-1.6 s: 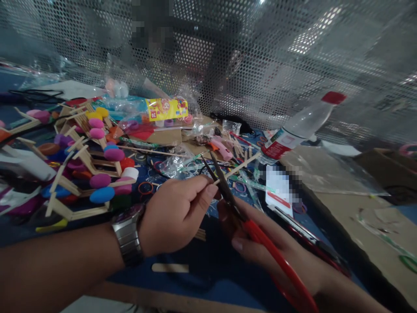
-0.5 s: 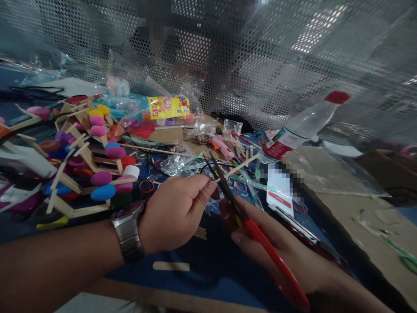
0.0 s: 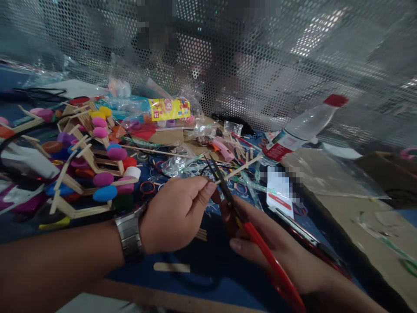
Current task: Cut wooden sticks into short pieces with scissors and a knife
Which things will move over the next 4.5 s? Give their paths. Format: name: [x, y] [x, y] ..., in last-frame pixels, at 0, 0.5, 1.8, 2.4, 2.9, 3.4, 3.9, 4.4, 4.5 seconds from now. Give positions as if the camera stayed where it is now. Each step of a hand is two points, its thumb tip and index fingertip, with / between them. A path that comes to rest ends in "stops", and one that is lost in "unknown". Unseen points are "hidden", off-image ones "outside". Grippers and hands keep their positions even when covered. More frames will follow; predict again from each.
red-handled scissors: [251, 230] [252, 231] [254, 232] [243, 224] [233, 231] [238, 238] stops
thin wooden stick: [237, 170] [238, 171] [240, 173] [206, 136] [235, 172] [216, 201] [225, 212] [222, 204] [223, 206]
left hand: [215, 183]/[210, 207] [219, 181]/[223, 214] [218, 186]/[213, 208] [195, 159]/[202, 181] [213, 176]/[188, 204] [216, 204]/[200, 220] [225, 211]/[210, 226] [218, 209]/[213, 219] [219, 210]/[207, 222]
right hand: [227, 241]/[222, 227] [227, 235]/[213, 218] [236, 243]/[215, 219] [221, 217]/[218, 192] [234, 223]/[222, 211] [221, 200]/[223, 218] [226, 209]/[241, 231] [230, 209]/[223, 221] [228, 207]/[226, 223]

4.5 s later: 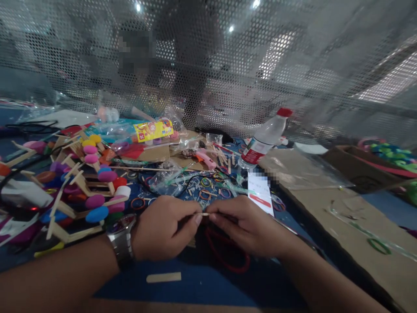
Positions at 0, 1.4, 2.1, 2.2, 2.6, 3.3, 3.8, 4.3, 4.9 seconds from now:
thin wooden stick: [205, 214] hidden hidden hidden hidden hidden [198, 213] [203, 207] [202, 202]
left hand: [201, 218]/[192, 231] [193, 240]/[205, 232] [190, 250]/[194, 235] [190, 247]/[195, 236] [189, 245]/[197, 239] [188, 247]/[194, 241] [196, 232]/[188, 226] [201, 206]/[200, 210] [199, 209]/[194, 215]
right hand: [208, 214]/[210, 229] [204, 205]/[195, 194] [203, 207]/[194, 197] [202, 207]/[194, 197] [202, 208]/[195, 197] [206, 209]/[198, 193] [205, 211]/[208, 206] [207, 214]/[212, 205] [205, 208]/[202, 196]

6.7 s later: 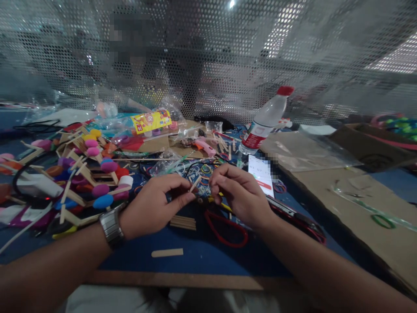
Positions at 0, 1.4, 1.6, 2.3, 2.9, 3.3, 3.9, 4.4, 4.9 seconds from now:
thin wooden stick: [194, 185] [189, 176] [189, 177] [190, 180] [190, 180] [192, 188] [187, 189] stops
short wooden stick piece: hidden [179, 231] [179, 231] [179, 231] hidden hidden [190, 193] stops
left hand: [194, 193]/[193, 197] [189, 184]/[188, 181] [190, 185]/[189, 183] [191, 189]/[190, 186] [191, 190]/[193, 190] [193, 194]/[191, 196] [195, 193]/[186, 199] stops
right hand: [215, 175]/[215, 188] [196, 229]/[194, 233] [195, 231]/[196, 234] [194, 232]/[195, 233] [197, 209]/[192, 214] [205, 190]/[205, 191] [186, 217]/[189, 178] [186, 209]/[187, 175] [184, 214]/[189, 184]

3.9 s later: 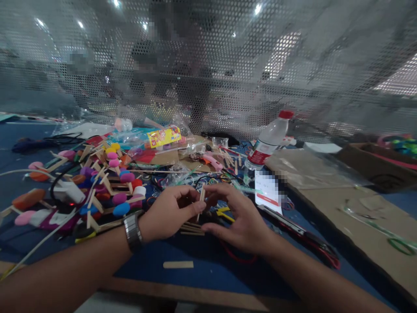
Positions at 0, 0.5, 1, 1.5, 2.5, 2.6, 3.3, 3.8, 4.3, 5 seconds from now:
thin wooden stick: [201, 200] [202, 200] [202, 201] [201, 202] [201, 201] [201, 201] [201, 202] [200, 202] [194, 195] [192, 196]
short wooden stick piece: [202, 204] [203, 204] [204, 206] [203, 207] [204, 207] [204, 206] [203, 207] [202, 207] [198, 200] [196, 198]
left hand: [208, 204]/[199, 210] [210, 206]/[199, 209] [211, 206]/[200, 209] [214, 206]/[198, 207] [214, 207]/[198, 208] [214, 208]/[198, 209] [211, 208]/[198, 210] [210, 209]/[198, 210] [208, 201]/[196, 203] [206, 198]/[194, 199]
right hand: [200, 227]/[204, 190] [200, 219]/[202, 187] [199, 223]/[203, 196] [199, 223]/[201, 194] [202, 222]/[202, 193] [202, 222]/[201, 194] [201, 222]/[202, 195] [200, 220]/[201, 195] [201, 212]/[201, 184] [235, 235]/[217, 216]

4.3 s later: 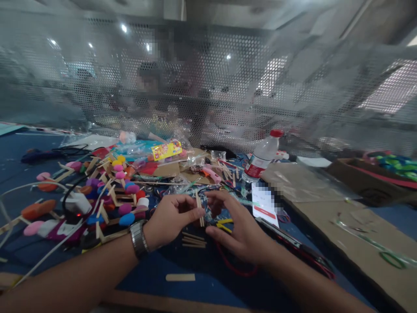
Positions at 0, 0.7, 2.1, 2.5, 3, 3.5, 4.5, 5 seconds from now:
red-handled scissors: [225, 243] [225, 238] [246, 217] [246, 230] [242, 231] [241, 235] [239, 230] [237, 231]
thin wooden stick: [198, 207] [196, 208] [200, 209] [203, 215] [203, 221] [202, 223] [202, 216] [202, 214]
short wooden stick piece: [201, 212] [198, 211] [202, 212] [203, 222] [203, 226] [201, 228] [200, 221] [200, 219]
left hand: [210, 213]/[199, 215] [209, 210]/[198, 211] [208, 216]/[202, 220] [212, 225]/[203, 228] [218, 226]/[205, 233] [218, 229]/[205, 234] [211, 222]/[201, 223] [210, 220]/[202, 221]
right hand: [204, 224]/[204, 197] [237, 248]/[218, 229] [249, 231]/[221, 200] [243, 245]/[216, 217] [242, 243]/[216, 230] [232, 248]/[217, 237] [229, 240]/[212, 226] [227, 239]/[211, 224]

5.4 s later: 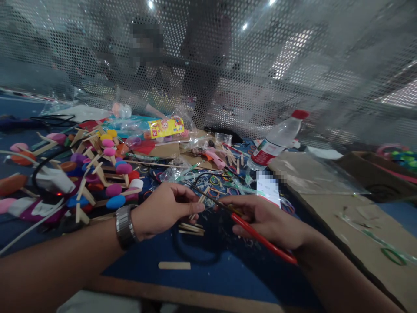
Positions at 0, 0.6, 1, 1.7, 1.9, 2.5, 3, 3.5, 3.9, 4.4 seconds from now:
red-handled scissors: [240, 221] [243, 220] [250, 192] [242, 210] [237, 213] [238, 219] stops
thin wooden stick: [201, 201] [203, 199] [202, 194] [201, 186] [199, 188] [202, 194] stops
short wooden stick piece: [199, 207] [201, 205] [197, 220] [190, 250] stops
left hand: [212, 210]/[199, 209] [210, 206]/[200, 210] [202, 222]/[200, 224] [201, 189]/[195, 202] [198, 192]/[190, 206] [201, 197]/[191, 213] [201, 196]/[191, 214] stops
right hand: [229, 232]/[209, 211] [233, 228]/[214, 210] [239, 199]/[224, 184] [230, 216]/[213, 199] [225, 222]/[208, 203] [218, 233]/[215, 215] [225, 235]/[212, 215] [224, 225]/[209, 211] [218, 226]/[208, 214] [218, 227]/[211, 214]

